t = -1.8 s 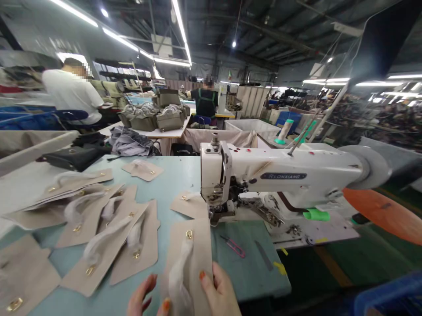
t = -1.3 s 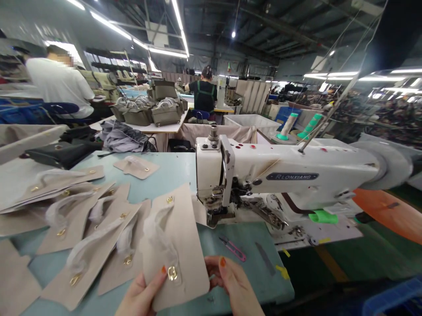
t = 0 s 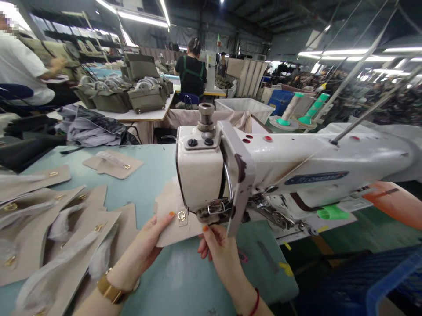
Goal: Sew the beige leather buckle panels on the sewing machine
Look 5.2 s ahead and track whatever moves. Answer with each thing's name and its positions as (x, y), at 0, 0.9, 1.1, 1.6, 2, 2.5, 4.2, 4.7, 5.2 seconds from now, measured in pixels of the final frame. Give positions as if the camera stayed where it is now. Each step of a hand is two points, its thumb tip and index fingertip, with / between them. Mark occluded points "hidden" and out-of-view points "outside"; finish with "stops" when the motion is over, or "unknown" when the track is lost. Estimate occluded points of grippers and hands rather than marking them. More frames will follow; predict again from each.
beige leather buckle panel: (175, 213) (174, 210) (173, 208) (169, 205) (167, 209) (161, 235) (165, 276) (165, 276) (172, 251)
beige leather buckle panel: (173, 234) (173, 234) (173, 234) (173, 234) (173, 234) (173, 234) hidden (148, 122) hidden
pink thread snips: (243, 257) (243, 257) (243, 257) (243, 257) (243, 257) (243, 257) (183, 225) (250, 254) (233, 240)
left hand: (178, 214)/(181, 213) (183, 219)/(183, 229) (184, 217)/(180, 228) (181, 218)/(179, 227) (180, 221)/(178, 236) (188, 244)/(190, 260) unknown
right hand: (204, 224)/(200, 241) (201, 222)/(190, 239) (201, 219)/(188, 238) (198, 220)/(183, 238) (196, 220)/(185, 240) (200, 223)/(198, 251) (191, 232)/(194, 230) (249, 255)/(243, 260) (235, 241)/(232, 233)

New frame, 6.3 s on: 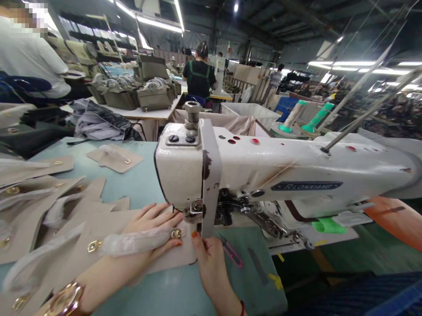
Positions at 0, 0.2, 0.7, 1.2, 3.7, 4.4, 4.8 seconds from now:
beige leather buckle panel: (138, 243) (140, 237) (139, 236) (142, 235) (152, 211) (152, 222) (151, 223)
left hand: (179, 238)/(182, 221) (178, 233)/(183, 216) (177, 233)/(180, 215) (177, 232)/(182, 216) (174, 238)/(171, 240) (187, 223)/(179, 239) (187, 221)/(177, 233)
right hand: (194, 232)/(195, 256) (195, 230)/(190, 250) (193, 249)/(181, 265) (194, 246)/(183, 264) (192, 219)/(183, 235) (192, 234)/(183, 250) (189, 249)/(180, 270)

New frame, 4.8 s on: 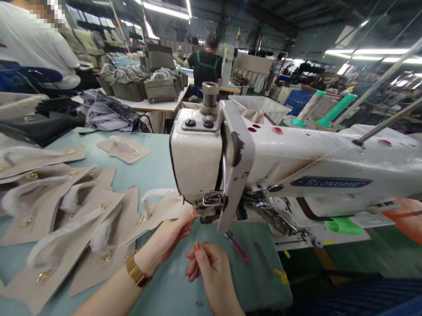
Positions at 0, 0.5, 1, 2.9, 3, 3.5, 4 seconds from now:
beige leather buckle panel: (160, 213) (161, 215) (158, 242) (186, 270) (187, 270) (185, 265) (190, 272)
left hand: (195, 213)/(185, 225) (196, 210)/(188, 224) (199, 220)/(199, 235) (200, 211)/(205, 208) (202, 212)/(205, 211) (174, 227)/(175, 208) (195, 243)/(196, 231)
right hand: (197, 240)/(188, 260) (196, 247)/(187, 267) (212, 233)/(205, 249) (201, 223)/(207, 240) (202, 223)/(209, 239) (203, 245)/(212, 260) (205, 252)/(204, 271)

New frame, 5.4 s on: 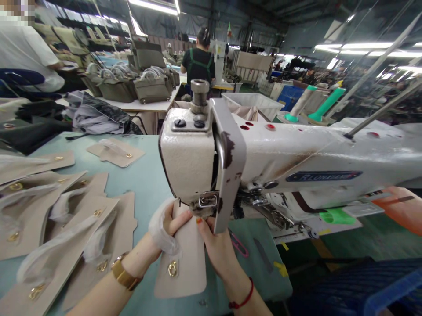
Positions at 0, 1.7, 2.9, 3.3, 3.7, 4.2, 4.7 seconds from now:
beige leather buckle panel: (181, 246) (169, 231) hidden hidden (180, 232) (182, 229) (183, 228)
right hand: (200, 219)/(202, 234) (200, 212)/(192, 226) (192, 240)/(182, 250) (199, 234)/(193, 235) (198, 219)/(194, 231) (196, 225)/(198, 241) (196, 220)/(197, 237)

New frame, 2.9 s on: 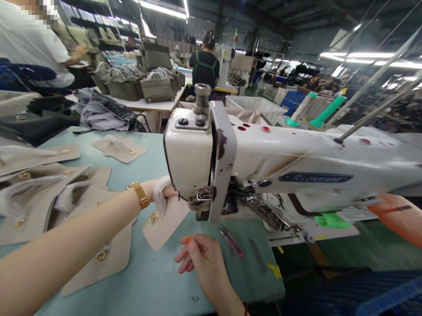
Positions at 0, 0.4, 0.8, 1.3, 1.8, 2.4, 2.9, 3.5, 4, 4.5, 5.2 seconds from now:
beige leather buckle panel: hidden hidden (177, 227) (180, 224) (180, 223) (182, 220) (188, 228) (186, 228) (184, 219) (181, 212) (175, 216)
right hand: (189, 236)/(178, 245) (196, 230)/(190, 231) (196, 216)/(191, 228) (194, 221)/(194, 237) (194, 216)/(193, 233) (194, 221)/(196, 237) (212, 216)/(217, 230) (211, 217)/(211, 229) (202, 217)/(200, 229) (195, 218)/(188, 228) (191, 231)/(186, 246)

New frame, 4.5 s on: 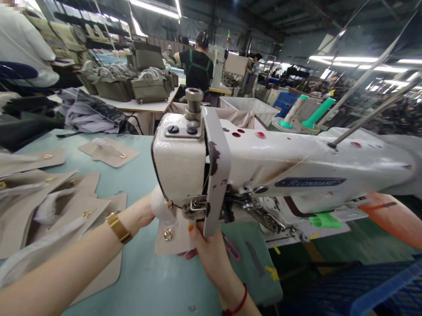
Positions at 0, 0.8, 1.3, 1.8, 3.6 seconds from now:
left hand: (189, 198)/(191, 192) (181, 237)/(181, 233) (173, 233)/(182, 236) (180, 238)/(179, 237) unknown
right hand: (190, 225)/(183, 235) (186, 239)/(181, 255) (189, 239)/(180, 259) (189, 241)/(183, 254) (190, 242)/(183, 252)

